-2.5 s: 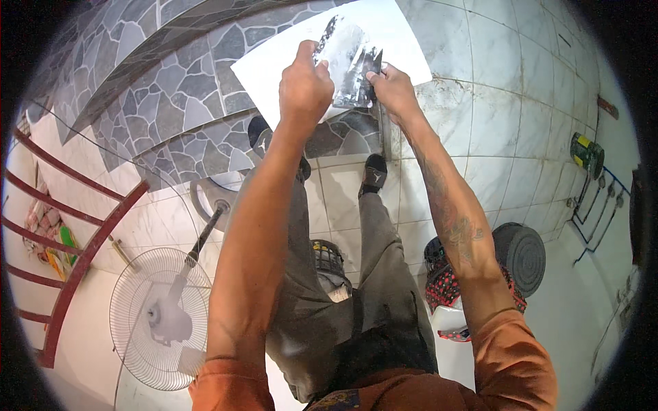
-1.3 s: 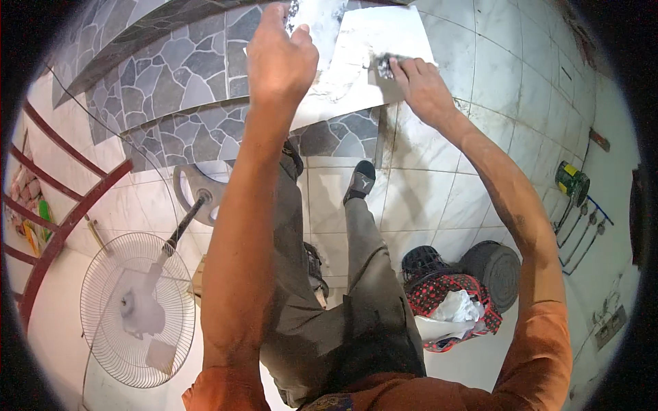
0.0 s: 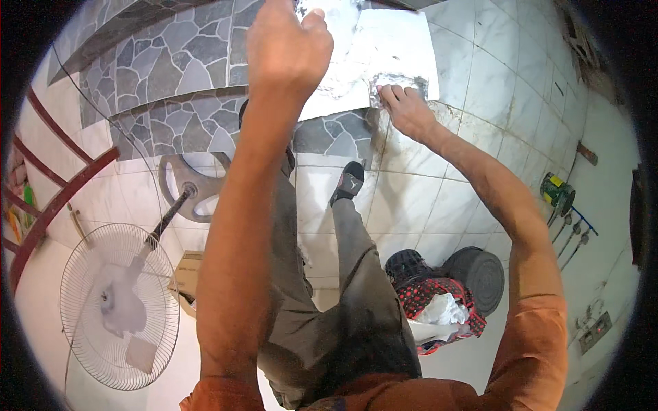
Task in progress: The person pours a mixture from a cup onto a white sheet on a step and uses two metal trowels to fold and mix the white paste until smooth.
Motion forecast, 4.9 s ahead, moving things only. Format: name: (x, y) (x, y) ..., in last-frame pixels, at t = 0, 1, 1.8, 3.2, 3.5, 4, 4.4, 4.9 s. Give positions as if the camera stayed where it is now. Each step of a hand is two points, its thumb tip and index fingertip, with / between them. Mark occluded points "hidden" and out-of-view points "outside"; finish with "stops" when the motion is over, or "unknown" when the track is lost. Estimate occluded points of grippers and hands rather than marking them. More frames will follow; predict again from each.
paste-coated metal trowel: (336, 20) (331, 24) (332, 25) outside (295, 6) (286, 40) (288, 48) (300, 33)
dark shiny metal trowel: (398, 88) (402, 62) (399, 67) (401, 47) (394, 45) (387, 42) (390, 38) (396, 46)
left hand: (311, 10)/outside (308, 11)/outside (300, 6)/outside (278, 1)/outside (270, 13)/outside (277, 49)/(257, 34) (263, 58)/(250, 39) (271, 40)/(263, 26)
right hand: (392, 103)/(387, 87) (402, 75)/(398, 62) (399, 84)/(391, 65) (404, 67)/(390, 51) (398, 59)/(386, 44) (392, 59)/(381, 45) (395, 57)/(384, 44) (393, 58)/(388, 52)

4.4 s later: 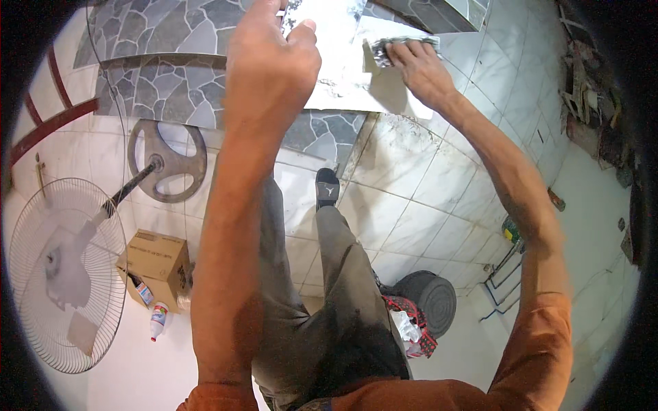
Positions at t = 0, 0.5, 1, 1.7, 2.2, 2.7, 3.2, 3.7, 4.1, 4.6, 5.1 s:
paste-coated metal trowel: (330, 21) (346, 12) (336, 13) (354, 14) (344, 20) (346, 16) (325, 19) (317, 19) (317, 19) (335, 12) (324, 22)
dark shiny metal trowel: (405, 51) (407, 61) (406, 61) (410, 81) (410, 68) (393, 60) (397, 69) (397, 52) (400, 57) (404, 68) (385, 66)
left hand: (304, 21)/(296, 0) (317, 8)/outside (310, 9)/outside (326, 4)/outside (325, 10)/outside (315, 6)/outside (295, 7)/outside (302, 8)/outside (291, 3)/outside (306, 4)/outside (282, 6)/outside
right hand: (404, 70)/(397, 56) (401, 71)/(398, 64) (401, 78)/(393, 67) (406, 95)/(397, 79) (407, 85)/(403, 77) (390, 78)/(383, 66) (392, 81)/(389, 75) (394, 68)/(393, 63) (399, 76)/(394, 68) (403, 84)/(399, 75) (383, 92)/(377, 85)

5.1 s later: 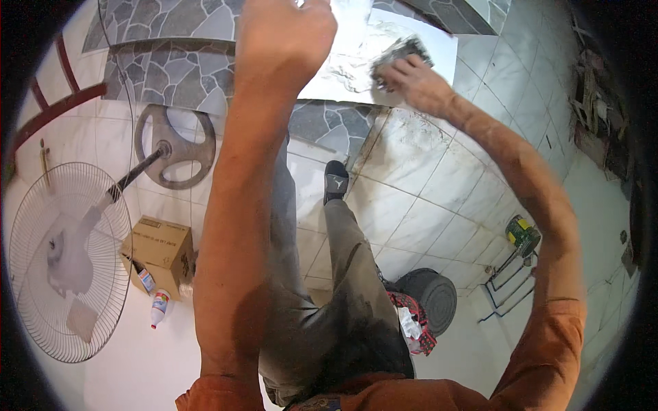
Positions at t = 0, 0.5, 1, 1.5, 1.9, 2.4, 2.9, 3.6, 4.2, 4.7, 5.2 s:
paste-coated metal trowel: (351, 15) (347, 12) (337, 12) (334, 7) (348, 11) (346, 11) (349, 13) (335, 17) (342, 9) (342, 10) (334, 6)
dark shiny metal trowel: (400, 63) (391, 51) (414, 43) (404, 43) (421, 53) (413, 46) (389, 46) (431, 50) (389, 42) (388, 35) (390, 44)
right hand: (397, 88)/(391, 81) (393, 81)/(384, 72) (411, 65)/(402, 57) (401, 68)/(387, 55) (417, 74)/(408, 65) (415, 68)/(405, 56) (392, 69)/(384, 60) (422, 66)/(414, 59) (387, 63)/(382, 56) (388, 54)/(381, 45) (394, 58)/(387, 50)

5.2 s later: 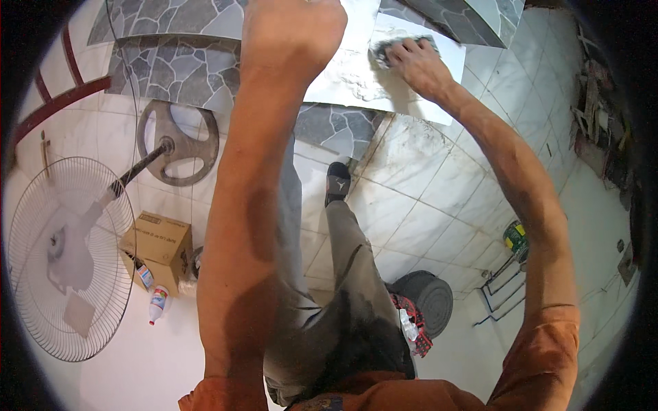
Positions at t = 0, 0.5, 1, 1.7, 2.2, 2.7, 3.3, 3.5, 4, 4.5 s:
paste-coated metal trowel: (361, 15) (357, 17) (354, 17) (344, 16) (343, 10) (355, 22) (401, 35) (431, 60) (409, 60) (392, 49)
dark shiny metal trowel: (404, 51) (420, 66) (407, 50) (400, 60) (419, 63) (413, 80) (427, 89) (419, 93) (418, 99) (461, 103)
left hand: outside outside outside outside outside (343, 31)/(324, 12) (387, 53)/(378, 30) (408, 77)/(407, 55) (391, 82)/(396, 63) (371, 53)/(370, 41)
right hand: (408, 66)/(400, 58) (415, 73)/(413, 68) (408, 62)/(403, 53) (397, 75)/(394, 68) (426, 79)/(419, 66) (421, 94)/(411, 78) (432, 87)/(427, 86) (424, 83)/(417, 88) (433, 98)/(422, 101) (474, 115)/(469, 112)

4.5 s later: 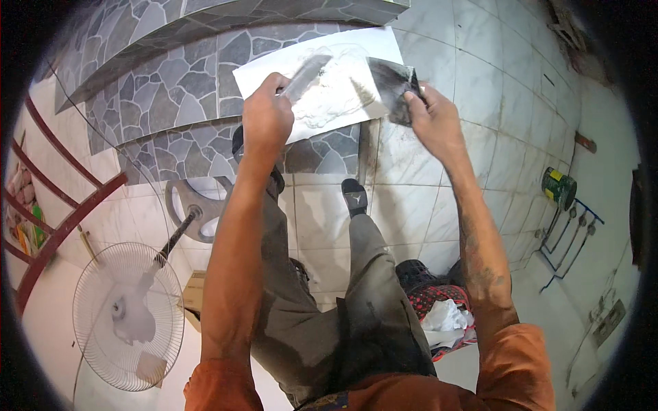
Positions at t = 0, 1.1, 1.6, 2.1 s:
paste-coated metal trowel: (305, 78) (279, 71) (281, 66) (310, 81)
dark shiny metal trowel: (394, 89) (362, 113) (338, 141) (324, 116)
left hand: (289, 93)/(284, 82) (263, 85)/(249, 70) (264, 80)/(256, 63) (290, 92)/(290, 75)
right hand: (410, 95)/(407, 93) (374, 113)/(373, 111) (347, 146)/(349, 144) (329, 111)/(329, 112)

